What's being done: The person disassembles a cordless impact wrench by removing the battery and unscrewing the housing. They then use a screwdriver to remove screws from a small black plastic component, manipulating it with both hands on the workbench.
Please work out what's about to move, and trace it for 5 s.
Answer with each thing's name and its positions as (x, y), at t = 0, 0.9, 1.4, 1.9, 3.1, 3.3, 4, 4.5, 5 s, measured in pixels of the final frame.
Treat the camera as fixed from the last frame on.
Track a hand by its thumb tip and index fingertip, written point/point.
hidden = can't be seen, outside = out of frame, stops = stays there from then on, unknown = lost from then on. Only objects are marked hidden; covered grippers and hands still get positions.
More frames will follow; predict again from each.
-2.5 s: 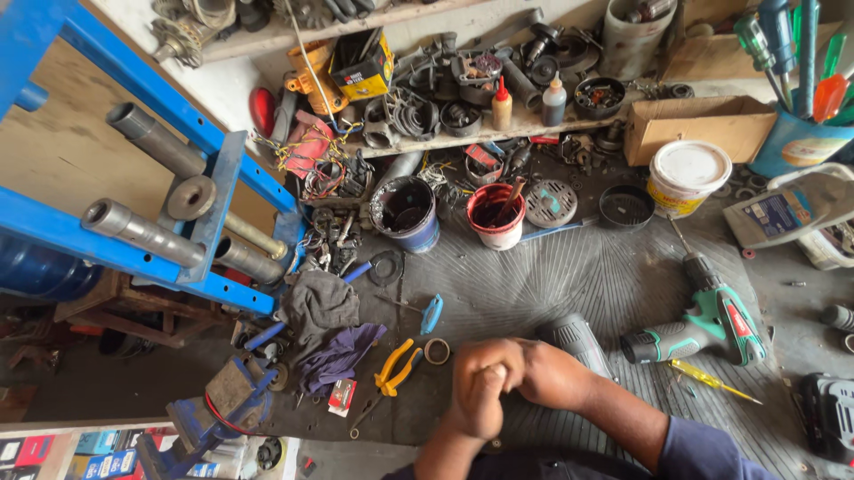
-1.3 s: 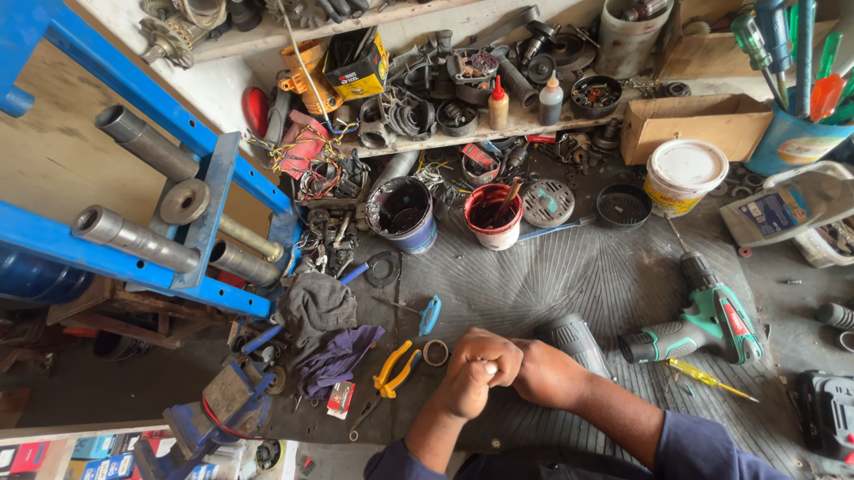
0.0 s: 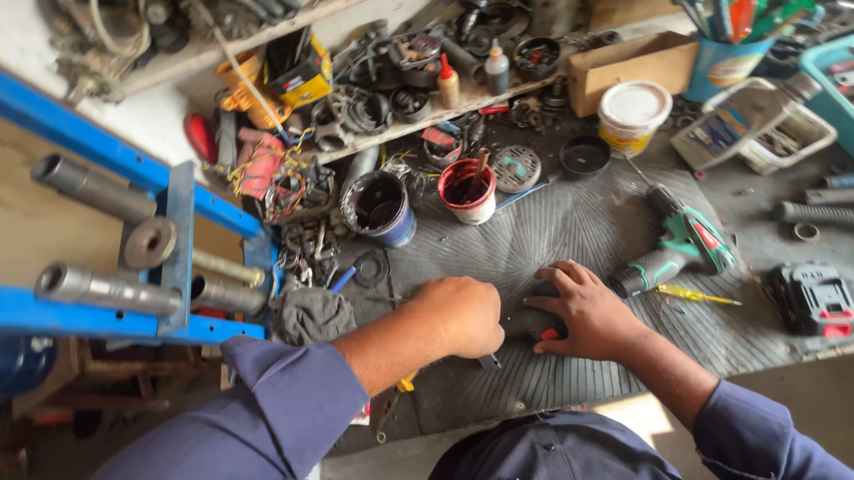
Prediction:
green-handled screwdriver: hidden hidden (492, 319) (474, 306) (488, 308) (496, 303) stops
left hand: (486, 331)/(476, 321) (485, 332)/(482, 327) (505, 325)/(501, 282) (492, 310)/(473, 279) (512, 318)/(507, 286) (507, 306)/(514, 277) (493, 309)/(509, 282) stops

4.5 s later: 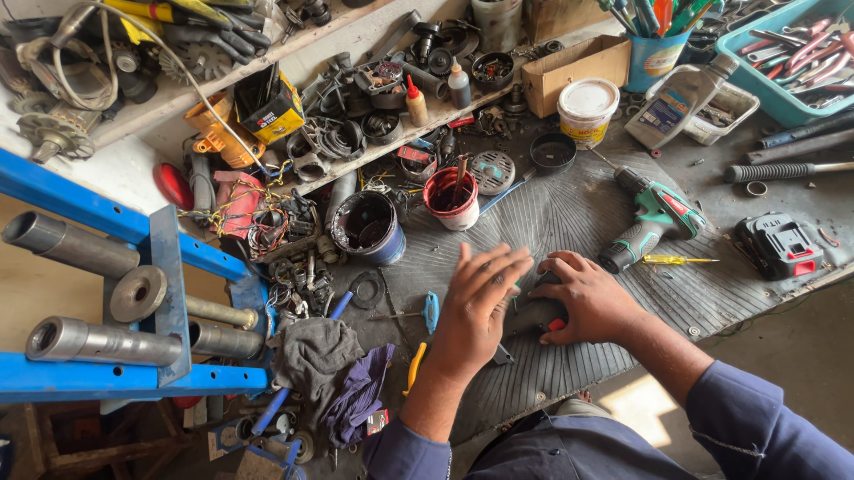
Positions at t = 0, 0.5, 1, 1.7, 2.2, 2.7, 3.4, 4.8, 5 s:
black cordless impact wrench: (540, 313) (540, 312) (542, 311) (542, 310) (545, 310) (541, 311) (541, 312) (588, 265) (586, 261)
green-handled screwdriver: (511, 293) (509, 290) (515, 288) (510, 296) (506, 302) (507, 294) (513, 299) hidden (530, 280)
left hand: (513, 298)/(524, 266) (512, 295)/(520, 267) (523, 293)/(524, 269) (536, 293)/(530, 267) (536, 310)/(528, 278) (508, 293)/(515, 267) (515, 293)/(532, 280) (519, 271)/(527, 258) (544, 272)/(533, 260)
right hand: (547, 341)/(532, 292) (546, 339)/(531, 291) (547, 341)/(531, 292) (559, 335)/(531, 288) (560, 334)/(529, 286) (559, 336)/(529, 289) (536, 342)/(529, 280) (537, 317)/(515, 293) (527, 311)/(508, 297)

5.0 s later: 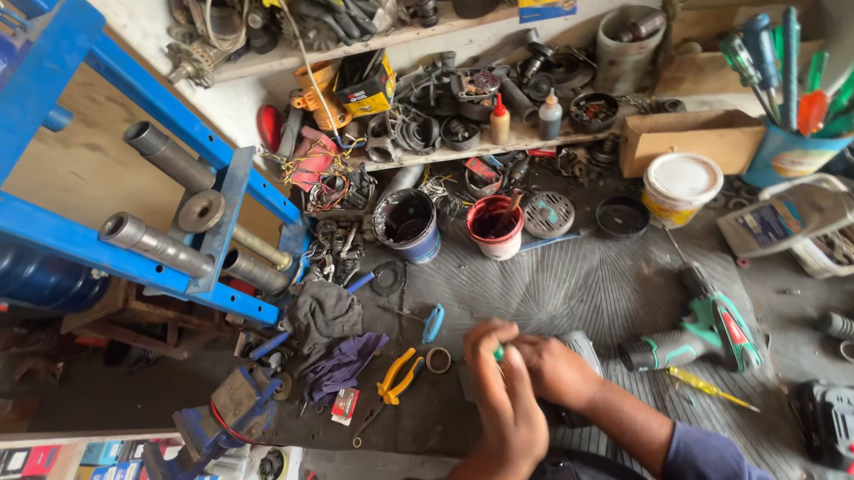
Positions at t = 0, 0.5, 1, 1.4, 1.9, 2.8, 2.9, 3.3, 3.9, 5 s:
black cordless impact wrench: (576, 357) (578, 351) (580, 351) (577, 350) (579, 347) (567, 394) (567, 394) (562, 375) (569, 358) (564, 388)
left hand: (515, 353)/(512, 335) (526, 364)/(497, 369) (543, 339)/(519, 351) (526, 342)/(503, 349) (558, 328)/(525, 350) (520, 361)/(514, 335) (513, 360)/(508, 344) (508, 357)/(503, 356) (506, 360)/(503, 345) (544, 352)/(541, 342)
right hand: (505, 374)/(493, 352) (509, 366)/(500, 351) (501, 373)/(499, 357) (505, 362)/(503, 355) (504, 366)/(501, 355) (511, 366)/(511, 354) (518, 367)/(516, 347) (477, 357)/(505, 360) (482, 331)/(489, 355) unknown

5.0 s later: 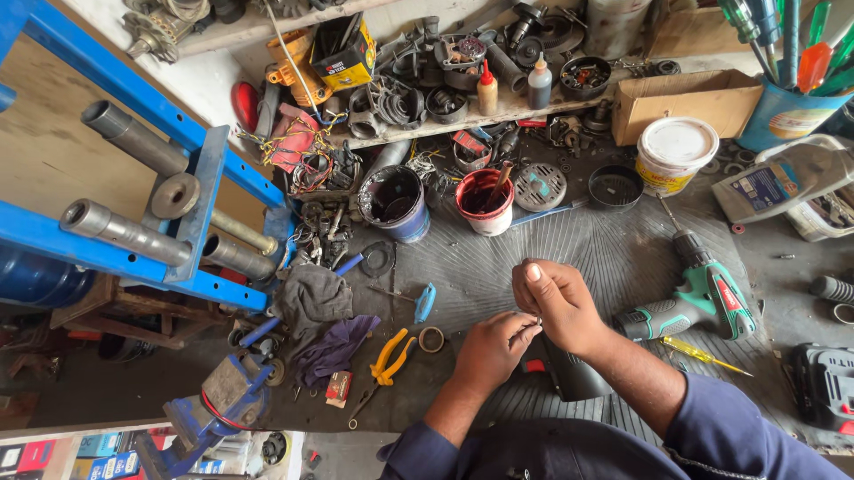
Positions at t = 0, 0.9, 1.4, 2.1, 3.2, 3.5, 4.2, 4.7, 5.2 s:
green-handled screwdriver: hidden (556, 312) (518, 298) (543, 308) (541, 305) (542, 306) (544, 306) (541, 324) hidden
left hand: (537, 329)/(533, 319) (509, 295)/(517, 281) (551, 303)/(534, 282) (548, 304)/(580, 282) (555, 310)/(567, 293) (542, 301)/(558, 284) (572, 316)/(578, 282) (542, 335)/(538, 319) (535, 331)/(533, 334)

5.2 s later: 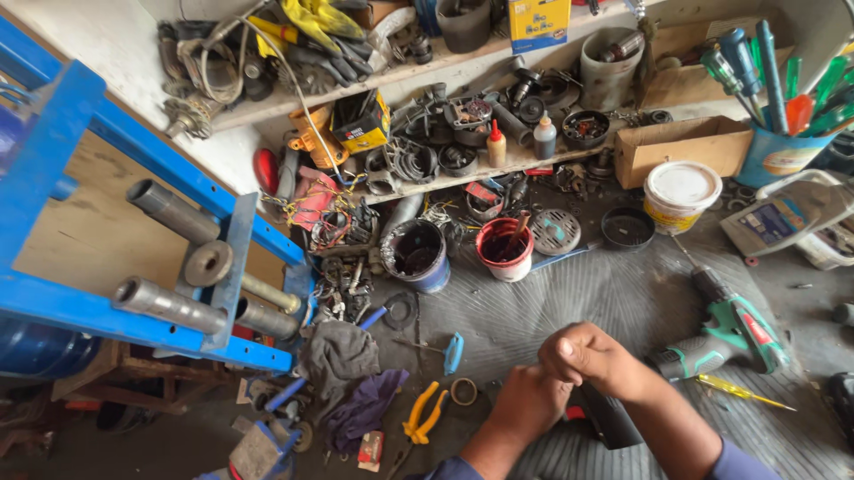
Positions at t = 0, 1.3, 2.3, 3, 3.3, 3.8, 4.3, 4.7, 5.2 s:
black cordless impact wrench: (596, 405) (591, 412) (594, 403) (606, 400) (597, 405) (543, 416) stops
green-handled screwdriver: hidden hidden hidden hidden hidden (519, 326) (481, 345) (493, 350) (495, 358)
left hand: (570, 379)/(567, 383) (576, 372)/(574, 373) (578, 369)/(574, 370) (566, 371)/(570, 363) (568, 366)/(570, 360) (518, 377)/(515, 365) (500, 374)/(493, 367) (509, 376)/(501, 369) (501, 376)/(500, 371)
right hand: (570, 348)/(582, 381) (557, 318)/(577, 357) (569, 322)/(601, 353) (585, 306)/(574, 345) (579, 307)/(568, 338) (553, 347)/(539, 322) (525, 386)/(522, 359) (497, 371)/(475, 332) (471, 380)/(471, 344)

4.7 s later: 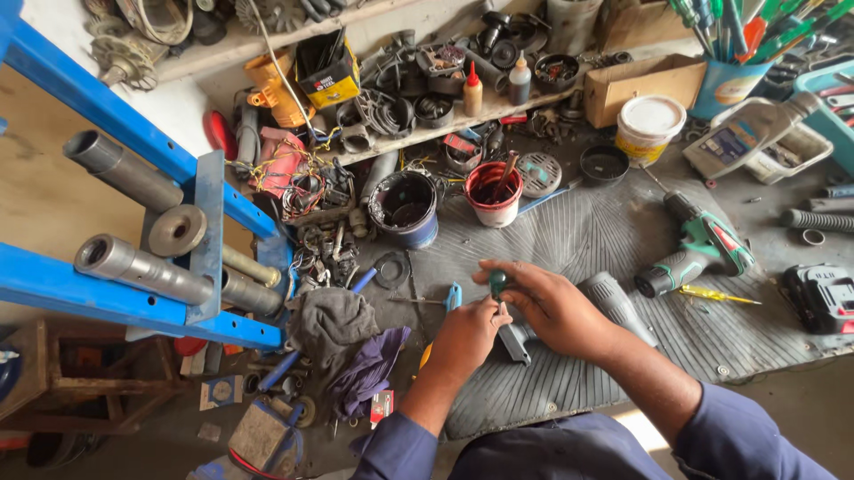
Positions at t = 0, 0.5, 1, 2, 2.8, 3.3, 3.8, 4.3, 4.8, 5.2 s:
black cordless impact wrench: (590, 311) (590, 311) (590, 311) (577, 278) (582, 272) (598, 294) (620, 297) (623, 295) (616, 294) (614, 290)
green-handled screwdriver: (498, 288) (500, 296) (499, 280) (501, 300) (506, 300) (509, 300) (518, 310) (515, 286) (520, 256) (488, 307)
left hand: (511, 315)/(502, 311) (503, 317)/(501, 312) (459, 280)/(463, 258) (495, 302)/(504, 270) (509, 316)/(523, 294) (520, 303)/(520, 270) (526, 307)/(517, 280) (515, 284)/(525, 251) (538, 274)/(540, 235) (516, 298)/(502, 283)
right hand: (510, 302)/(485, 267) (486, 315)/(481, 281) (481, 300)/(493, 276) (508, 317)/(496, 303) (515, 329)/(505, 317) (506, 321)/(497, 313) (501, 325)/(496, 315) (499, 330)/(497, 322) (509, 327)/(506, 320) (501, 342)/(497, 327)

